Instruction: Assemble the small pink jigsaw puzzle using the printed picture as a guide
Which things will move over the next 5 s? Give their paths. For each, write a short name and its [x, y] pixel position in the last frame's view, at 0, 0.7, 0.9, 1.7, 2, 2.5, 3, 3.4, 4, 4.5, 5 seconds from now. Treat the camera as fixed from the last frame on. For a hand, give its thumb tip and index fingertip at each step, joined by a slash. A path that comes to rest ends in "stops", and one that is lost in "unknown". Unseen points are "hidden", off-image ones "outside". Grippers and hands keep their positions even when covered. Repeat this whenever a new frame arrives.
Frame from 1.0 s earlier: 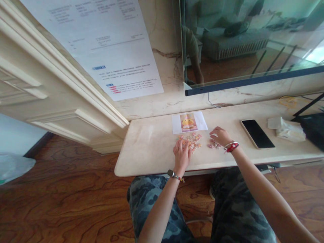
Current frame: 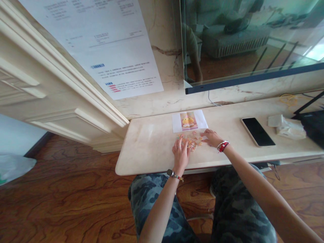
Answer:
right hand: [203, 141]/[201, 137] [214, 141]/[214, 141] [209, 136]/[207, 135] [194, 136]/[193, 137] [194, 136]/[193, 136] [207, 134]/[207, 134] [206, 134]/[205, 133] [201, 136]/[201, 135] [194, 134]/[194, 133] [194, 134]/[195, 132] [214, 141]/[213, 140]

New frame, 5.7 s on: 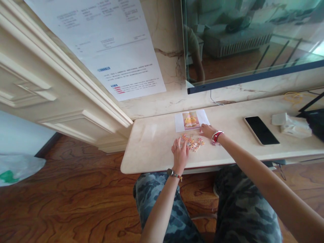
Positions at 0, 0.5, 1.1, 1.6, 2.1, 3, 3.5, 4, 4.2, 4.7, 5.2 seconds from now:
right hand: [199, 135]/[200, 132] [216, 140]/[218, 139] [198, 143]/[196, 139] [200, 141]/[198, 138] unknown

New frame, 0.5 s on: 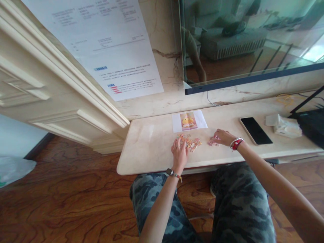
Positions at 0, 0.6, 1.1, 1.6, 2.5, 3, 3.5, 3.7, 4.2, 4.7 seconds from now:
right hand: [213, 140]/[215, 139] [195, 144]/[193, 140] [197, 141]/[195, 139] unknown

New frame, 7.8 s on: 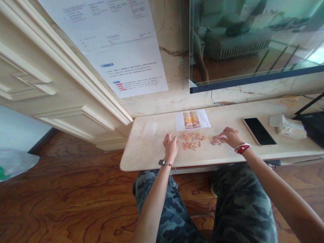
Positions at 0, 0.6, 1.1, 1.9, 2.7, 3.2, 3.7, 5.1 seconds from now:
left hand: [177, 142]/[178, 137] [180, 142]/[179, 140] [185, 145]/[185, 142] [181, 144]/[182, 142] [180, 148]/[184, 141] [181, 139]/[183, 134] [177, 143]/[180, 137] [177, 148]/[181, 140]
right hand: [219, 138]/[219, 137] [194, 143]/[192, 140] [188, 145]/[185, 142] [221, 139]/[219, 137] [186, 135]/[187, 133] [191, 136]/[187, 135] [192, 134]/[190, 133] [201, 140]/[197, 139]

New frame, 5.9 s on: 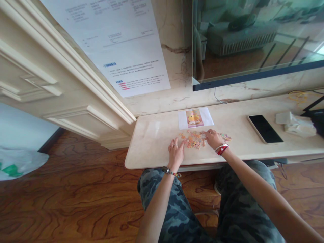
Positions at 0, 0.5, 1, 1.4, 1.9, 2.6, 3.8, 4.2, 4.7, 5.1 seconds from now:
left hand: [182, 149]/[185, 142] [181, 150]/[185, 142] [182, 152]/[185, 143] [183, 155]/[187, 147] [198, 148]/[200, 142] [196, 148]/[198, 142] [185, 154]/[188, 148] [185, 157]/[186, 148] [185, 157]/[187, 148] [183, 155]/[184, 146]
right hand: [207, 137]/[204, 135] [207, 144]/[203, 139] [206, 147]/[202, 141] [204, 147]/[199, 143] [203, 140]/[202, 139] [203, 136]/[203, 136] [208, 141]/[207, 141] [209, 143]/[208, 141] [209, 145]/[208, 141] [205, 143]/[203, 140]

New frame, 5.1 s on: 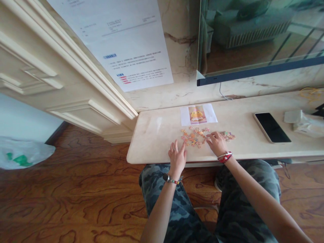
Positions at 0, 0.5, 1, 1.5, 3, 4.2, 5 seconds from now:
left hand: [185, 152]/[186, 143] [191, 152]/[194, 145] [190, 153]/[191, 146] [189, 148]/[190, 141] [190, 141]/[190, 137] stops
right hand: [207, 141]/[205, 138] [206, 143]/[204, 142] [197, 141]/[198, 139] [199, 138]/[197, 136] [191, 138]/[193, 134] unknown

